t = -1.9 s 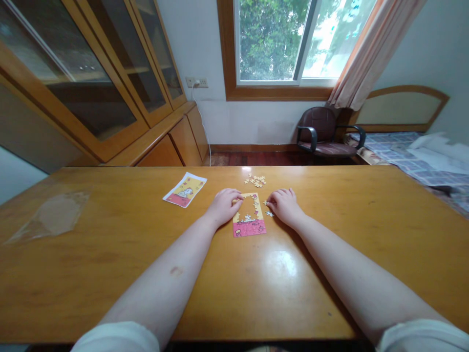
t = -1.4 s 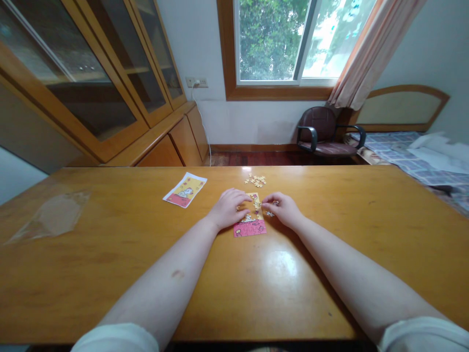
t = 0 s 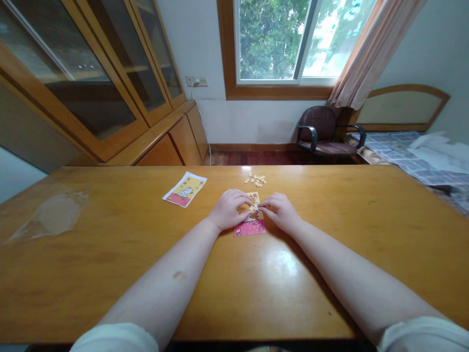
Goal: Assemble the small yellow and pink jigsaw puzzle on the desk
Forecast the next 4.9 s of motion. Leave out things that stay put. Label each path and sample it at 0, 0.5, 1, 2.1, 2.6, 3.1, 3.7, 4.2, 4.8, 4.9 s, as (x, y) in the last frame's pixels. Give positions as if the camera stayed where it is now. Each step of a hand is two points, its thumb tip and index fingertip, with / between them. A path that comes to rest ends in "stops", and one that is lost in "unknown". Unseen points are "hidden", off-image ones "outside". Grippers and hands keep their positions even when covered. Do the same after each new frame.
small white and yellow puzzle piece: (254, 208) (254, 211) (252, 216) (249, 219) stops
left hand: (253, 211)/(252, 208) (239, 203)/(239, 203) (236, 222)/(236, 212) (239, 215)/(243, 216) (237, 219)/(246, 222) (238, 218)/(245, 223) (241, 205)/(241, 198) stops
right hand: (259, 208)/(258, 209) (259, 210)/(259, 212) (256, 215)/(256, 217) (252, 219)/(252, 220) (257, 221)/(251, 222) (255, 222)/(249, 224) (288, 188)/(285, 191) (288, 187)/(287, 190) (288, 193)/(283, 192) (287, 195)/(281, 194)

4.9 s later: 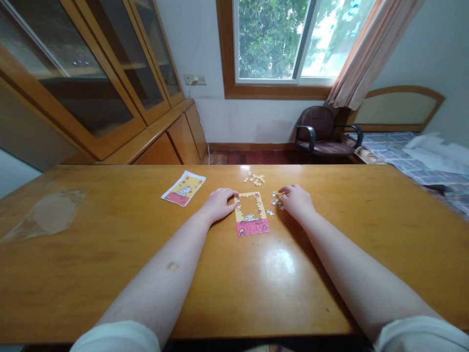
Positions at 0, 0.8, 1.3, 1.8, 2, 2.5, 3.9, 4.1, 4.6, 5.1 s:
small white and yellow puzzle piece: (278, 199) (278, 199) (260, 206) (255, 214) stops
right hand: (284, 194)/(279, 193) (278, 203)/(279, 200) (264, 206)/(261, 204) (258, 216)/(254, 217) (258, 216)/(254, 217) (257, 216)/(255, 218) (263, 212)/(256, 215) (272, 197)/(267, 197) (277, 192)/(275, 194) (272, 196)/(269, 197)

